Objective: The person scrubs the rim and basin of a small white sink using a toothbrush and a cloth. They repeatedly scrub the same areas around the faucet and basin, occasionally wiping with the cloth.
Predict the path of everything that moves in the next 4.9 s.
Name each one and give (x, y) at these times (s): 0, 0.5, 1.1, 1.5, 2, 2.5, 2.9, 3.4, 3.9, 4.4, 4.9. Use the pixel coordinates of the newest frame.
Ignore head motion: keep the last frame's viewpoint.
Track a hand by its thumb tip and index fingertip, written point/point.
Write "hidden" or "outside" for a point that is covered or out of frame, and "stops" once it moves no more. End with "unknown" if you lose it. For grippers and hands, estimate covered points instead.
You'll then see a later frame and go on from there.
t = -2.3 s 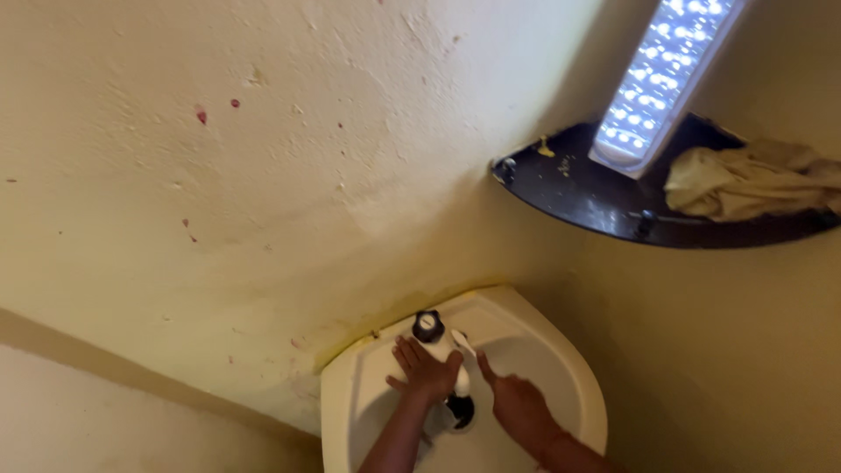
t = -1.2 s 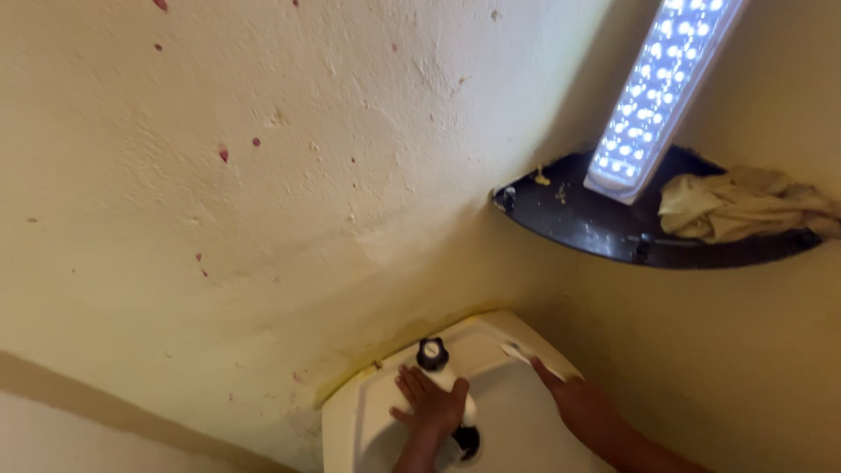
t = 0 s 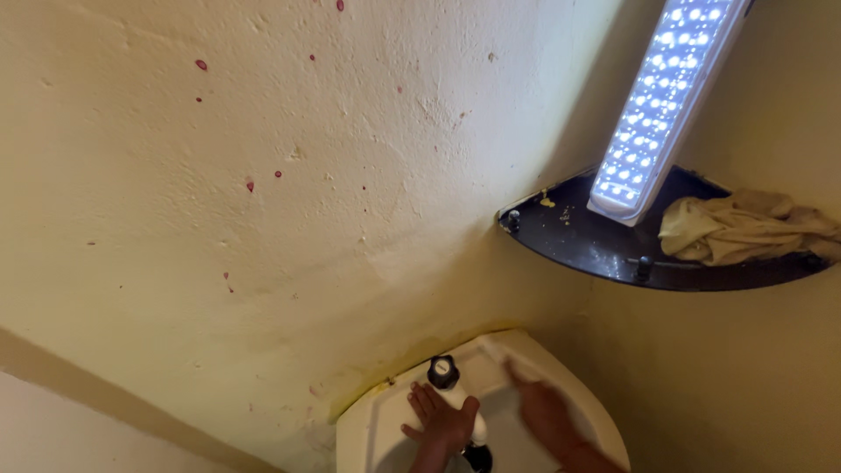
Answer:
white toothbrush: (498, 355) (534, 348) (547, 352) (540, 344) (546, 358) (541, 342) (542, 342) (531, 341) (535, 343) (515, 343) (510, 333)
left hand: (474, 402)/(422, 388) (471, 401)/(420, 390) (471, 403)/(419, 390) (471, 401)/(418, 387) (539, 415)/(494, 368) (556, 439)/(496, 363) (557, 438)/(495, 364) (548, 437)/(504, 359) (501, 400)/(501, 387) (506, 411)/(500, 394) (502, 417)/(500, 390)
right hand: (513, 402)/(489, 360) (555, 374)/(541, 343) (562, 370)/(549, 349) (564, 378)/(548, 349) (572, 388)/(551, 363) (557, 361)/(548, 359) (557, 366)/(547, 355) (556, 376)/(539, 343) (548, 374)/(536, 345) (539, 372)/(528, 340) (526, 373)/(518, 342)

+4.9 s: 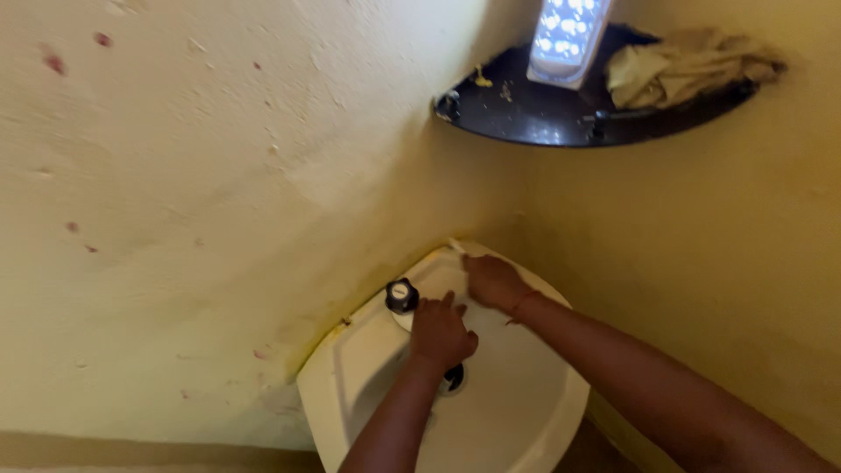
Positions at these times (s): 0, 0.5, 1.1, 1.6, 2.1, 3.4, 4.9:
white toothbrush: (461, 252) (458, 260) (465, 252) (506, 271) (534, 329) (460, 398) (368, 411)
left hand: (470, 336)/(462, 312) (469, 337)/(464, 318) (464, 335)/(459, 321) (464, 335)/(460, 319) (456, 369)/(450, 318) (409, 451)/(402, 407) (370, 423)/(370, 400)
right hand: (485, 287)/(471, 260) (472, 299)/(466, 266) (468, 294)/(473, 280) (516, 313)/(512, 277) (561, 371)/(536, 327) (479, 429)/(466, 404) (448, 412)/(443, 362)

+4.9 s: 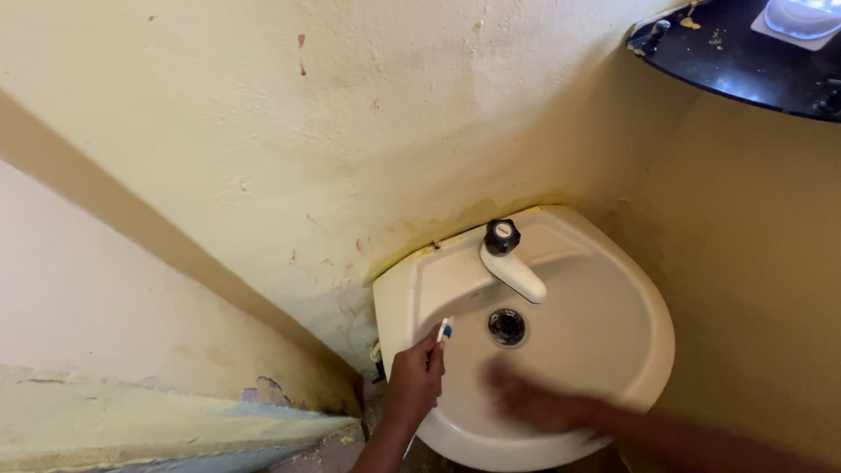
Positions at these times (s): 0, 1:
white toothbrush: (440, 336) (354, 397)
left hand: (442, 347)/(443, 327) (355, 391)/(356, 375)
right hand: (503, 369)/(509, 322) (385, 335)/(375, 307)

